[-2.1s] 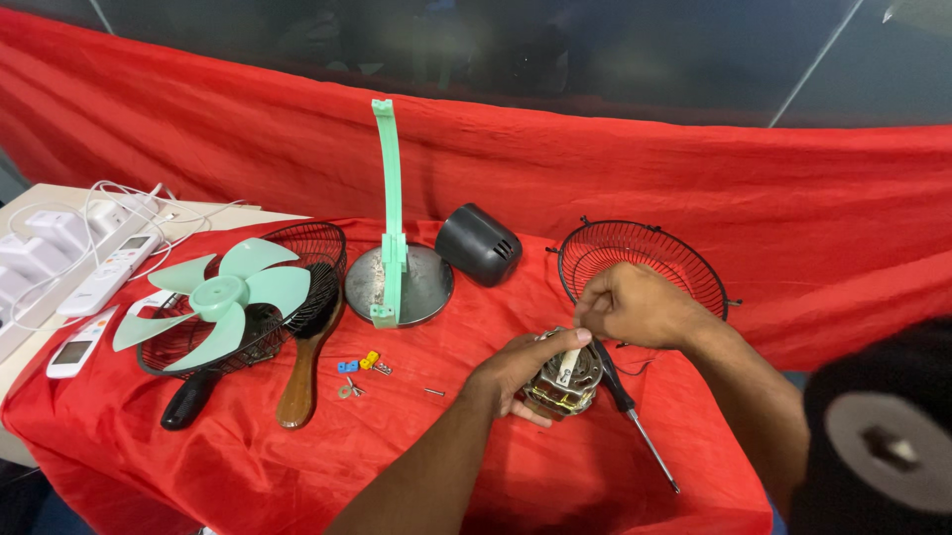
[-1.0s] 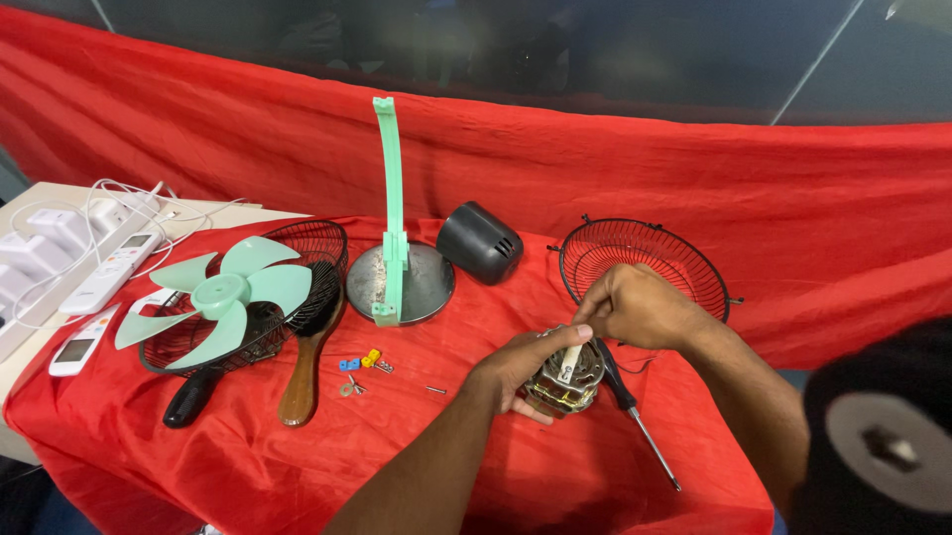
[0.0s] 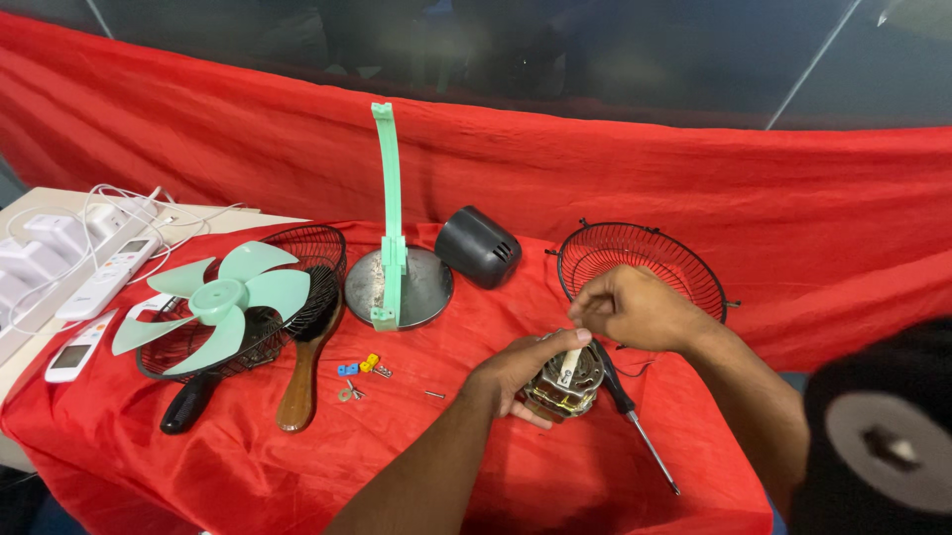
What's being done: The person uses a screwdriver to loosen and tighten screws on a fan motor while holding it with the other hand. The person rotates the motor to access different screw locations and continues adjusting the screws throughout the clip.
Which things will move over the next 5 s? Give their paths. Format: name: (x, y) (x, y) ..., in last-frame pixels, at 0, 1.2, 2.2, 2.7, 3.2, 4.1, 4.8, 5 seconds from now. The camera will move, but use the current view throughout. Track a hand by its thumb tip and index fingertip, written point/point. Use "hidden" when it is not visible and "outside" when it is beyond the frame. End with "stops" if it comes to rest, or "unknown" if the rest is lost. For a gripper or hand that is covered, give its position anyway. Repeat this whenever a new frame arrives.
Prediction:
metal fan motor with white link arm: (564, 379) (570, 385) (565, 356) (564, 355) (562, 360) (564, 365) stops
left hand: (583, 333)/(581, 358) (584, 339)/(580, 366) (551, 297)/(580, 333) (558, 295)/(581, 333) (554, 298)/(581, 342) (553, 302)/(582, 344) (545, 300)/(580, 344) (540, 293)/(582, 341)
right hand: (583, 317)/(573, 316) (587, 339)/(588, 330) (570, 304)/(589, 312) (585, 302)/(589, 307) (583, 305)/(565, 301) (575, 309)/(570, 305) (574, 308)/(566, 294) (574, 308)/(559, 296)

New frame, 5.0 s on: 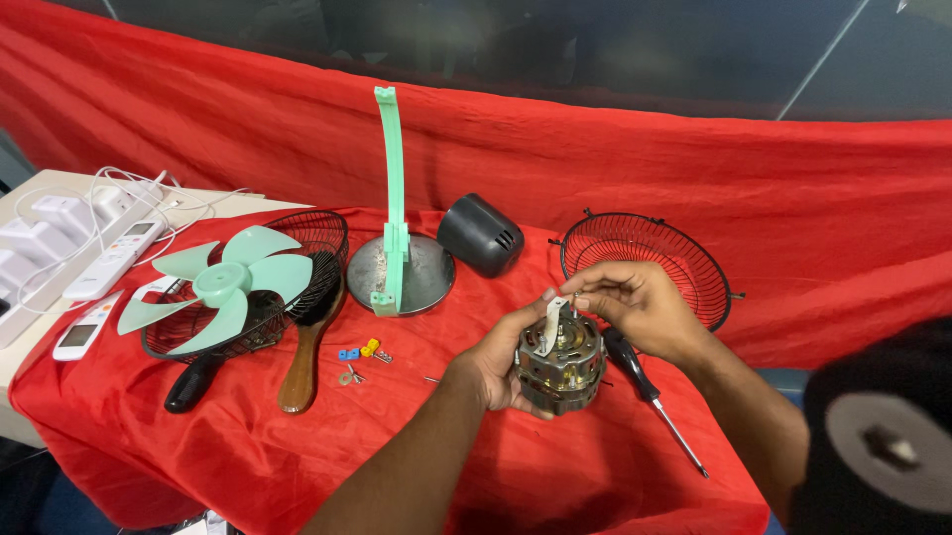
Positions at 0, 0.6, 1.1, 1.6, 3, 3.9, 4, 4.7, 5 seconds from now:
metal fan motor with white link arm: (561, 361) (559, 366) (558, 364) (563, 370) (529, 341) (547, 358) (546, 361) stops
long silver screw: hidden hidden hidden (583, 294) (586, 385) (586, 385) hidden hidden hidden
left hand: (542, 285)/(584, 334) (537, 291)/(580, 342) (535, 287)/(581, 342) (541, 299)/(593, 349) (502, 303)/(538, 323) (538, 320)/(543, 329) (535, 321)/(553, 333) (523, 308)/(557, 337) (525, 312)/(558, 342)
right hand: (577, 301)/(562, 288) (573, 304)/(567, 291) (573, 306)/(561, 297) (585, 287)/(575, 271) (585, 349)/(579, 338) (566, 346)/(560, 319) (554, 350)/(552, 331) (543, 355)/(545, 344) (553, 358)/(561, 353)

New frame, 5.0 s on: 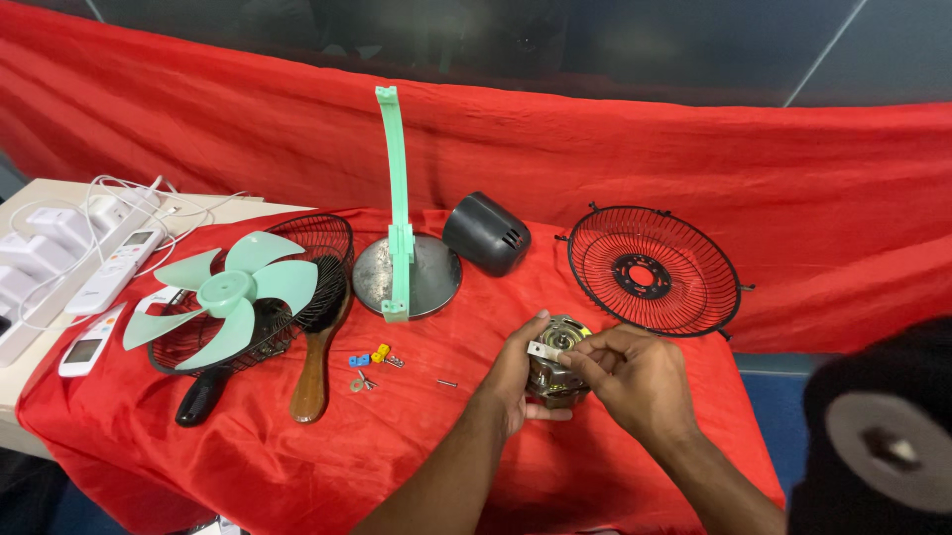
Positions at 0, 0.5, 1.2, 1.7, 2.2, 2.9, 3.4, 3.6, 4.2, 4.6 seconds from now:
left hand: (541, 312)/(573, 341) (536, 312)/(571, 339) (578, 362)/(580, 349) (579, 362)/(557, 344) (577, 372)/(556, 346) (577, 365)/(559, 347) (581, 363)/(563, 350) (574, 363)/(560, 351) (569, 356)/(558, 348) (572, 363)/(561, 350)
right hand: (571, 359)/(579, 353) (578, 370)/(575, 350) (585, 383)/(593, 368) (587, 384)/(594, 378) (595, 388)/(586, 379) (589, 382)/(588, 372) (579, 372)/(591, 380) (592, 383)/(591, 380) (581, 366)/(590, 376) (592, 378)/(590, 373)

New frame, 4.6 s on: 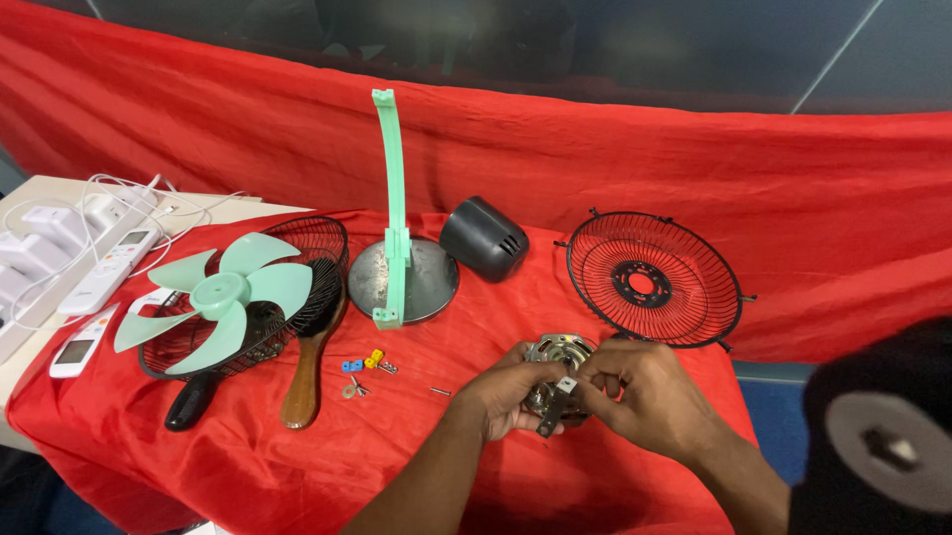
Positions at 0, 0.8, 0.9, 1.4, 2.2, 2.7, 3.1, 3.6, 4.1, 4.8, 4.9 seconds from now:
right hand: (585, 388)/(583, 383) (590, 397)/(574, 381) (588, 392)/(573, 378) (579, 381)/(582, 375) (576, 380)/(578, 373) (583, 393)/(567, 374) (578, 382)/(577, 365) (583, 387)/(570, 363) (586, 392)/(567, 369) (584, 377)/(583, 369) (582, 383)/(579, 369)

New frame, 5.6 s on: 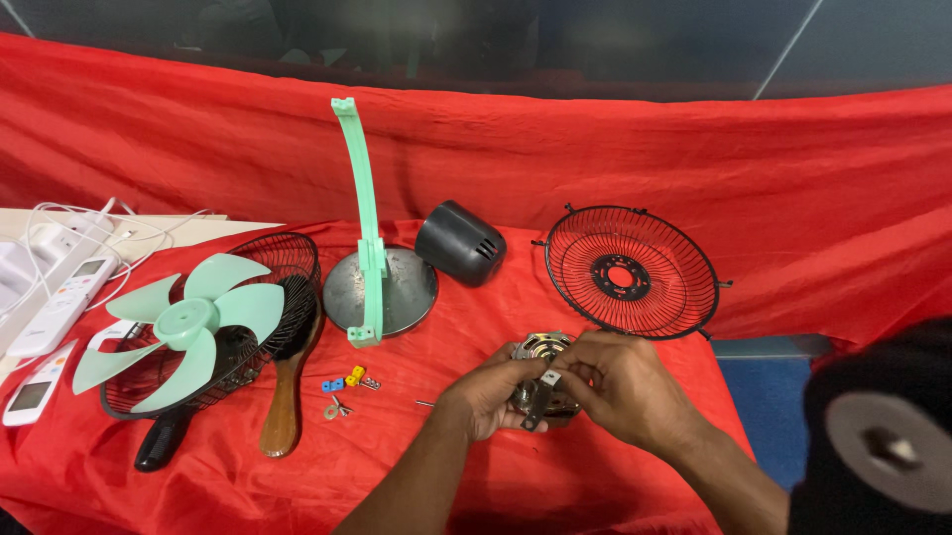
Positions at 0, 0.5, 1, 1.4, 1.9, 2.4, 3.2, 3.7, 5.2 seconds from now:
right hand: (562, 376)/(561, 368) (556, 378)/(566, 368) (568, 389)/(558, 373) (559, 383)/(559, 370) (567, 392)/(552, 373) (560, 387)/(560, 377) (566, 383)/(551, 374) (557, 384)/(547, 366) (551, 381)/(577, 379)

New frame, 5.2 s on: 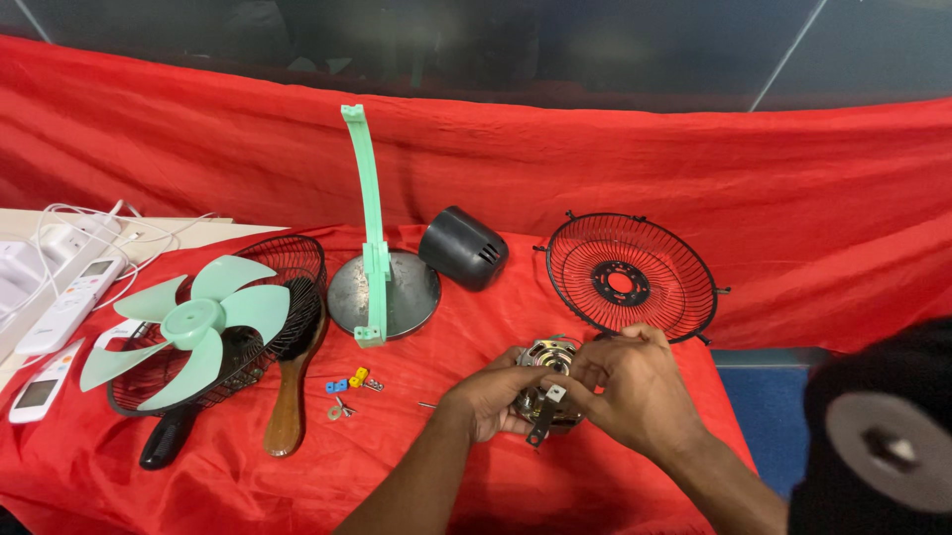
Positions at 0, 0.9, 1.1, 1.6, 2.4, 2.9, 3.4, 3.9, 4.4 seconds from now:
right hand: (554, 384)/(580, 382) (574, 386)/(563, 379) (571, 386)/(561, 381) (562, 382)/(576, 376) (569, 391)/(565, 369) (567, 378)/(570, 373) (572, 386)/(568, 376) (559, 372)/(558, 353) (564, 377)/(572, 372)

